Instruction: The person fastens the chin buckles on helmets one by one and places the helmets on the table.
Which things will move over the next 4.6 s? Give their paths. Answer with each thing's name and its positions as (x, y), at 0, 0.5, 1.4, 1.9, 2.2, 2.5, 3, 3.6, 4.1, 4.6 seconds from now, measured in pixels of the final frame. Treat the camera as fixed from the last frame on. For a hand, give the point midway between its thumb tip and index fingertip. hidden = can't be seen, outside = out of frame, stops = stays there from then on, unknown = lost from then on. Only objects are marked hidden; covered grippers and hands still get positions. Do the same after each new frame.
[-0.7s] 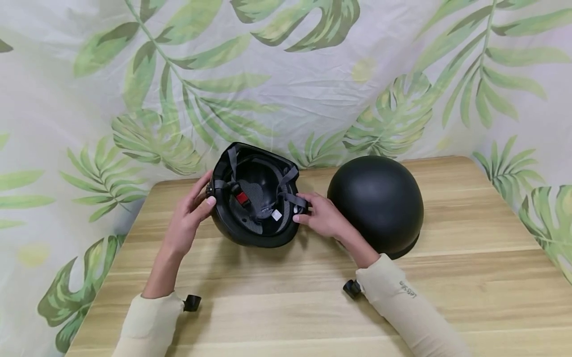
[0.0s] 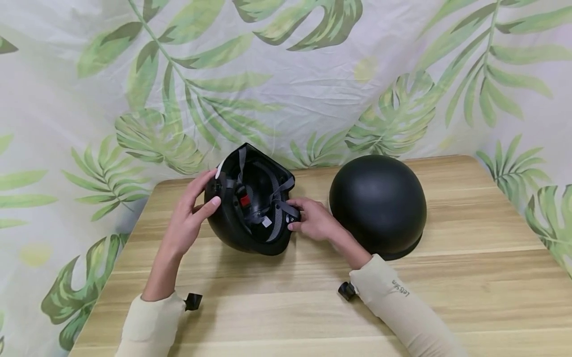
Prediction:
black helmet: (250, 200) (249, 203) (245, 210) (246, 209) (231, 205) (227, 205) (232, 206) (244, 203) (251, 203) (257, 203)
left hand: (209, 183) (213, 184) (209, 184) (209, 184) (194, 182) (187, 183) (196, 182) (202, 187) (205, 188) (210, 192)
right hand: (278, 213) (273, 218) (236, 180) (225, 181) (220, 178) (223, 176) (242, 176) (265, 172) (278, 175) (291, 178)

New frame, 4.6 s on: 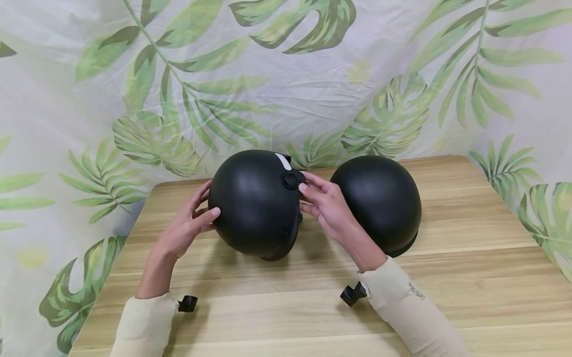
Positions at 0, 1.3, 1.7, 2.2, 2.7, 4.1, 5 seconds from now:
black helmet: (255, 203) (249, 206) (245, 208) (253, 210) (256, 211) (262, 215) (260, 214)
left hand: (208, 194) (202, 195) (199, 195) (208, 195) (212, 194) (220, 199) (212, 192)
right hand: (288, 178) (278, 185) (273, 193) (277, 198) (278, 198) (279, 201) (335, 188)

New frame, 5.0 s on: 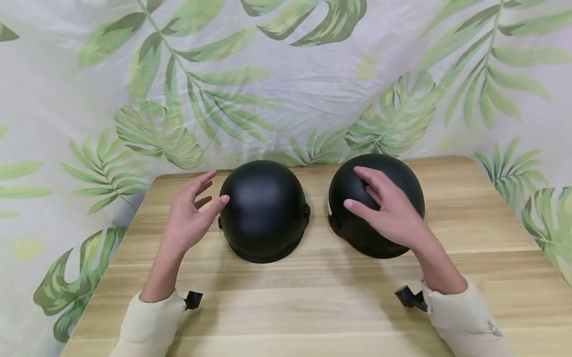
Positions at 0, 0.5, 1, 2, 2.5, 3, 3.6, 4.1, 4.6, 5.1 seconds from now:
black helmet: (375, 205) (375, 205) (375, 205) (375, 205) (376, 205) (377, 205) (378, 201) (375, 198) (374, 194) (373, 191)
left hand: (214, 185) (224, 185) (262, 194) (326, 182) (331, 189) (329, 190) (332, 187) (331, 184) (329, 178) (325, 175)
right hand: (339, 186) (387, 175) (399, 179) (399, 182) (398, 184) (397, 186) (401, 183) (399, 180) stops

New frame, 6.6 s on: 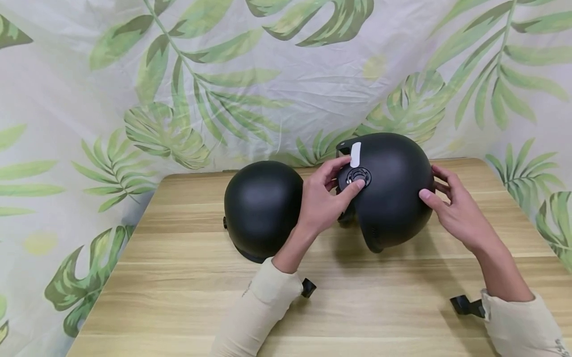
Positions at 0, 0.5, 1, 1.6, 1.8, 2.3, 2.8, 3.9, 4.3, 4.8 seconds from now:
black helmet: (386, 190) (387, 190) (383, 191) (382, 193) (385, 195) (395, 196) (401, 194) stops
left hand: (346, 171) (346, 170) (351, 169) (362, 183) (367, 188) (346, 184) (344, 189) (339, 183) (340, 186) (343, 189)
right hand: (413, 178) (410, 179) (404, 184) (408, 181) (409, 180) (420, 179) (433, 177) (435, 189) stops

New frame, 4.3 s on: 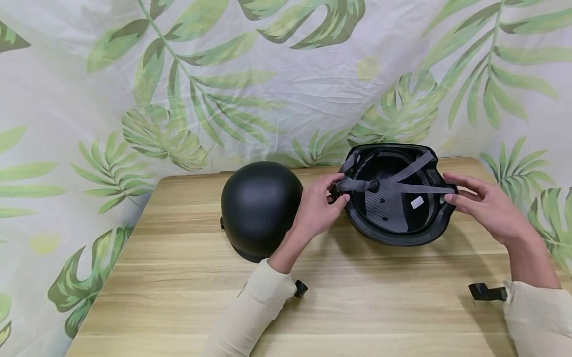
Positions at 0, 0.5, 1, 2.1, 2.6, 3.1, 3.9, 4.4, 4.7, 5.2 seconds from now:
left hand: (335, 185) (338, 189) (328, 180) (326, 185) (316, 171) (308, 157) (317, 153) (319, 155) stops
right hand: (430, 186) (430, 188) (402, 178) (341, 194) (353, 186) (368, 179) (365, 190) (355, 204) (352, 209) (362, 192)

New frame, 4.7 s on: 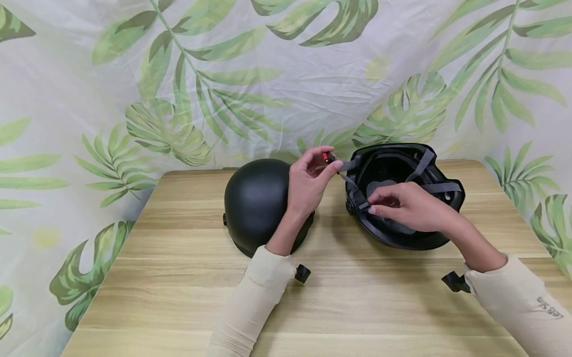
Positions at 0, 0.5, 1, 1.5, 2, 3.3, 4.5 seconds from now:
left hand: (326, 156) (328, 157) (325, 153) (338, 152) (358, 159) (370, 169) (371, 181)
right hand: (357, 210) (368, 193) (376, 193) (385, 184) (387, 177) (390, 180) (394, 182)

